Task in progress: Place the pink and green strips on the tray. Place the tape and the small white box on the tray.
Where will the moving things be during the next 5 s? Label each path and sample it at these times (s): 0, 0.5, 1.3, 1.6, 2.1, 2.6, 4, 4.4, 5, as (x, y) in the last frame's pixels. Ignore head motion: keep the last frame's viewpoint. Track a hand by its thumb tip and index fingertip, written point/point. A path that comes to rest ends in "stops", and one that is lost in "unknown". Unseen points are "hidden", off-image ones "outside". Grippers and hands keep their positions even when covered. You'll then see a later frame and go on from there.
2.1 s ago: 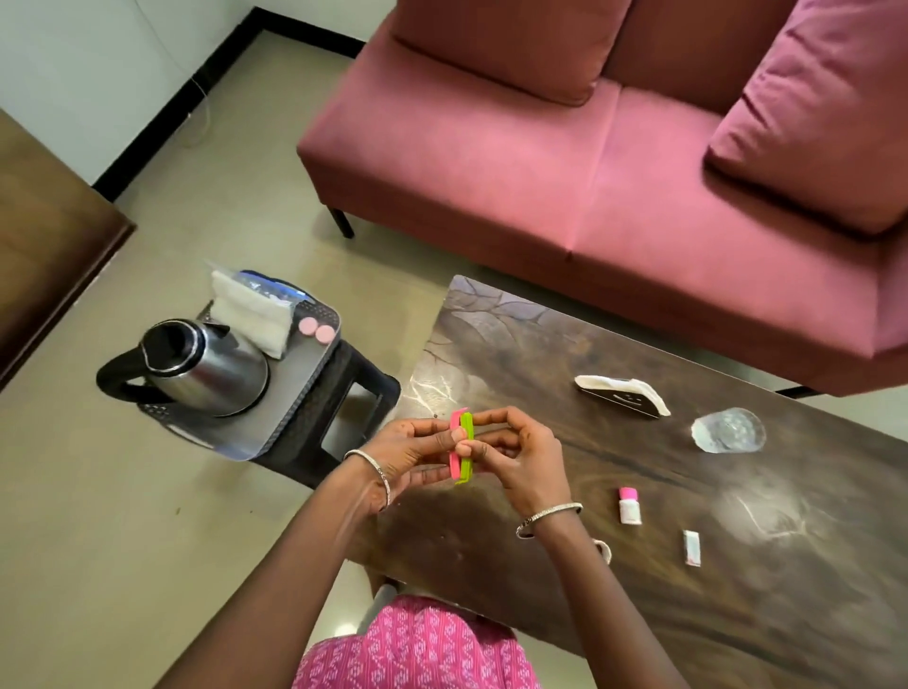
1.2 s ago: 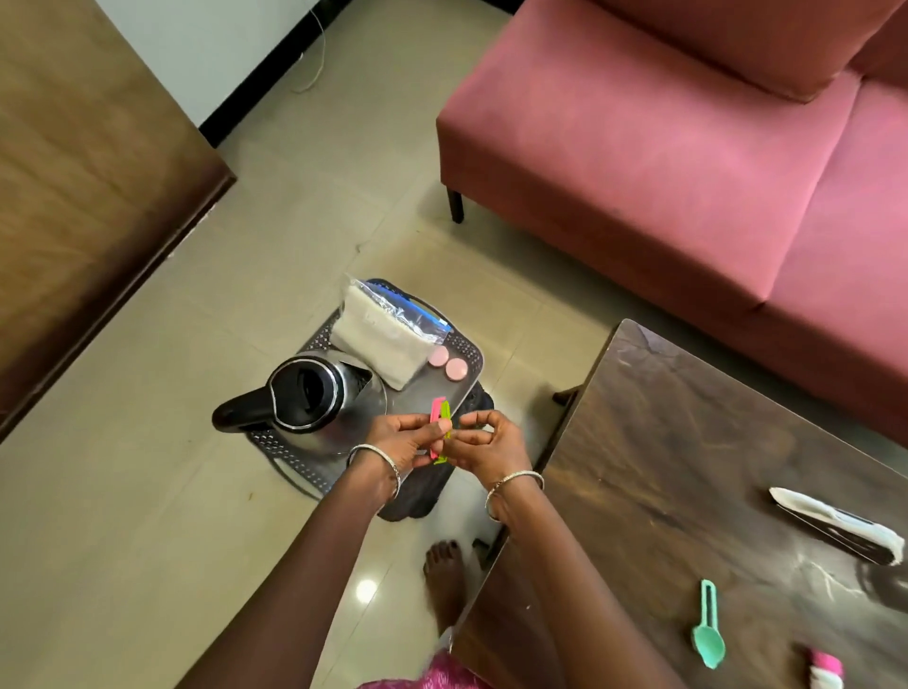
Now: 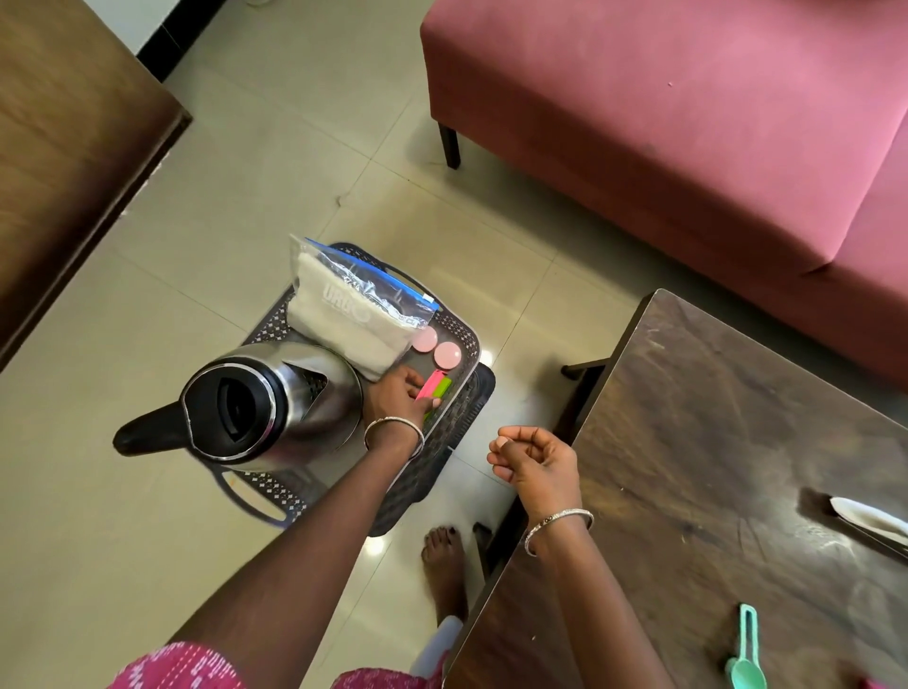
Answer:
small tape roll: outside outside outside outside outside outside (412, 427) (410, 372) (413, 364)
small white box: outside outside outside outside outside outside (507, 494) (509, 448) (458, 433)
left hand: (440, 405)/(424, 390) (405, 396)/(410, 389) (651, 623)/(669, 624) outside outside outside (429, 449)/(412, 426) (422, 387)/(402, 374) (387, 421)/(393, 411)
right hand: (498, 442)/(499, 436) (524, 477)/(525, 472) (745, 681)/(755, 680) outside outside outside (497, 502)/(519, 475) (497, 457)/(519, 433) (443, 437)/(465, 413)

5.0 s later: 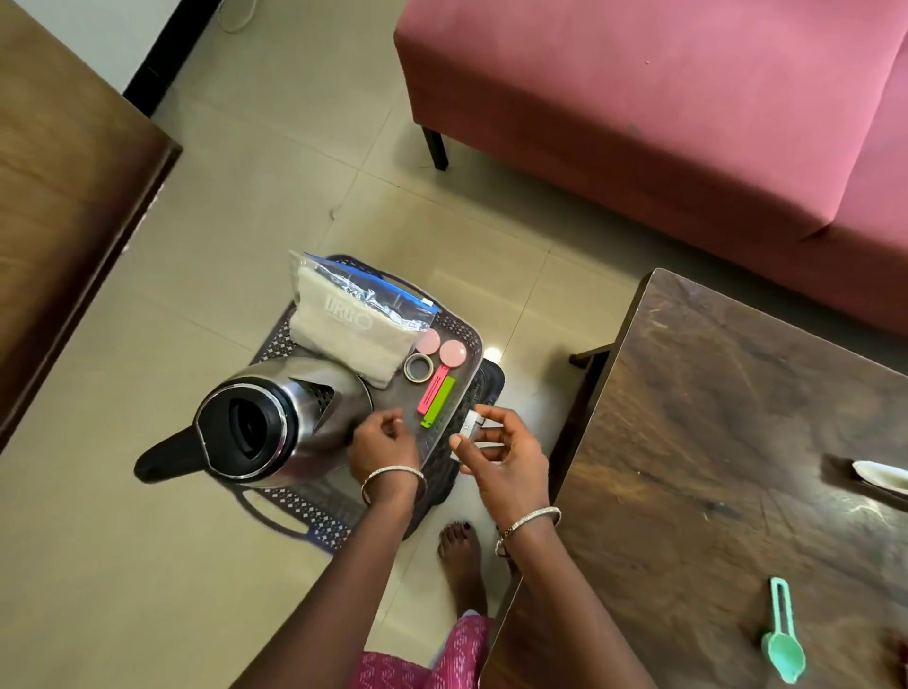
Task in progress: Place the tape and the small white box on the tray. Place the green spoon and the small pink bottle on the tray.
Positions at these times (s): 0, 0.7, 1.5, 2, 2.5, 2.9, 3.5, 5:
small white box: (467, 432) (442, 421) (405, 396) stops
green measuring spoon: (782, 636) (782, 636) (782, 636) (782, 636) (782, 636) (782, 636) (782, 636) (638, 595)
small pink-capped bottle: outside outside outside outside outside outside outside (742, 627)
left hand: (397, 427)/(402, 416) (403, 439)/(413, 429) (375, 486)/(390, 461) (404, 450)/(394, 424) (392, 447)/(389, 427) (513, 500)/(529, 486) (787, 672)/(800, 650) (632, 618)/(644, 622)
right hand: (453, 437)/(471, 412) (427, 426)/(449, 405) (388, 400)/(418, 399) (487, 458)/(498, 474) (518, 487)/(527, 505) (612, 542)/(628, 558) outside (722, 651)/(756, 629)

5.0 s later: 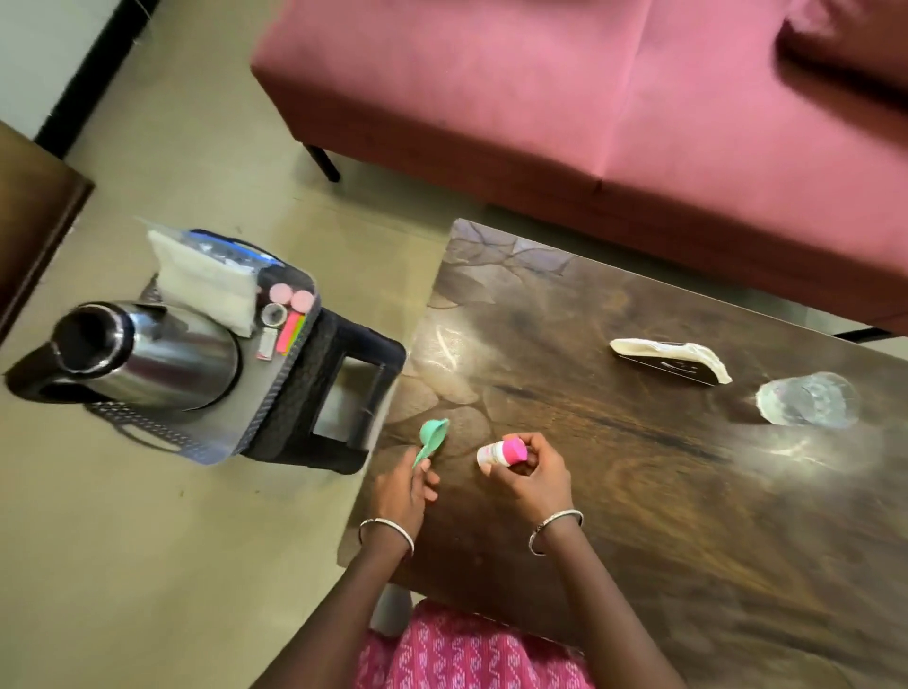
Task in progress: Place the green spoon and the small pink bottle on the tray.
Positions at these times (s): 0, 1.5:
green measuring spoon: (427, 445) (242, 381)
small pink-capped bottle: (501, 453) (265, 358)
left hand: (421, 460)/(432, 464) (245, 392)/(245, 394)
right hand: (485, 472)/(504, 449) (261, 357)/(269, 345)

